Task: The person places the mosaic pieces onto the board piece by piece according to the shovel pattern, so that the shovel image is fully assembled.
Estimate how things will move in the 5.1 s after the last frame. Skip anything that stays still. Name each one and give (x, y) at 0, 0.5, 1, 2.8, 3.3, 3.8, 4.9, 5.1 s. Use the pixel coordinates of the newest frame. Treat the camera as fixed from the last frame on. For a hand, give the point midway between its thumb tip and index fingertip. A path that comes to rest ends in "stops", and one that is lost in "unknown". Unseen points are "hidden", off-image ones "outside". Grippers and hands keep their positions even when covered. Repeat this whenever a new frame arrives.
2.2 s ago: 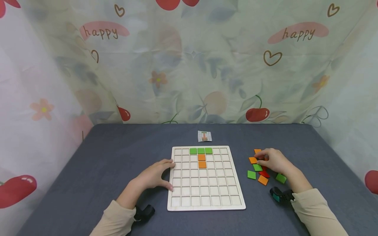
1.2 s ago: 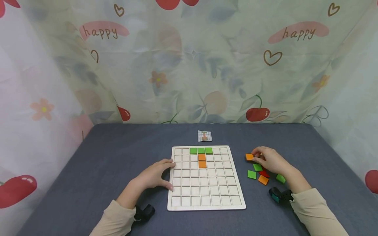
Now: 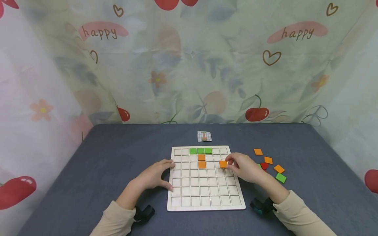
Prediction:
orange square tile: (223, 164) (215, 167) (208, 170) (203, 172) stops
right hand: (224, 163) (216, 165) (210, 168) (205, 171) (211, 168) (242, 156) (256, 152) (256, 152)

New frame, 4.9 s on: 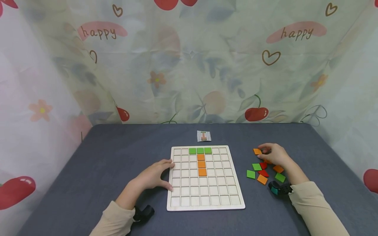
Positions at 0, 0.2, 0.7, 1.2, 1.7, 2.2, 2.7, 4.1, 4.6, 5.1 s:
orange square tile: (258, 151) (258, 152) (257, 151) (249, 152) (238, 158) (229, 165) (223, 169) (206, 181) stops
right hand: (256, 151) (256, 152) (256, 152) (248, 153) (238, 158) (229, 165) (224, 169) (207, 179) stops

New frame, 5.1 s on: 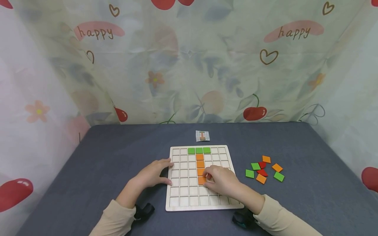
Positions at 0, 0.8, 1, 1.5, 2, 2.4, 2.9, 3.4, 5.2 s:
orange square tile: (261, 178) (261, 178) (261, 178) (261, 178) (261, 178) (260, 177) (250, 175) (241, 176) (214, 179)
right hand: (203, 178) (239, 163) (248, 166) (259, 177) (260, 179) (259, 178) (249, 176) (240, 176) (214, 178)

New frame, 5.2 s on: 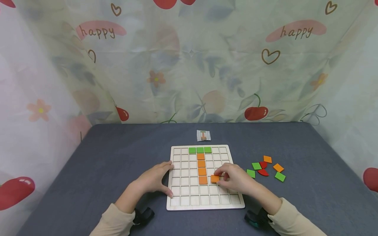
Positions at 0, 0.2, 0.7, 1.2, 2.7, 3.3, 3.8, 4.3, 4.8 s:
orange square tile: (268, 159) (268, 159) (268, 159) (268, 159) (268, 159) (268, 158) (258, 156) (246, 159) (237, 164)
right hand: (215, 177) (214, 178) (212, 177) (222, 171) (265, 159) (267, 158) (257, 157) (246, 159) (236, 163)

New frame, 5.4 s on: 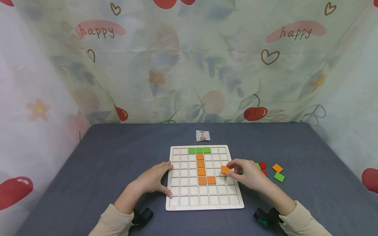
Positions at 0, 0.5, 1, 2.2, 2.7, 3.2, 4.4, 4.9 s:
orange square tile: (225, 170) (212, 176) (203, 178) (193, 180) stops
right hand: (225, 169) (213, 175) (205, 178) (195, 179) (208, 170) (244, 158) (271, 165) (266, 161)

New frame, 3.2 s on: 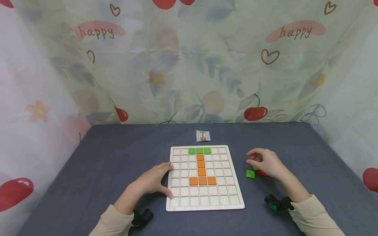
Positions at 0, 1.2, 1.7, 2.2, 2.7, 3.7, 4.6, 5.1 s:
orange square tile: hidden (277, 167) (273, 163) (263, 162) (254, 164) (230, 173) (213, 185) (207, 189)
right hand: (245, 158) (272, 165) (267, 162) (258, 161) (247, 162) (226, 173) (210, 184) (205, 188)

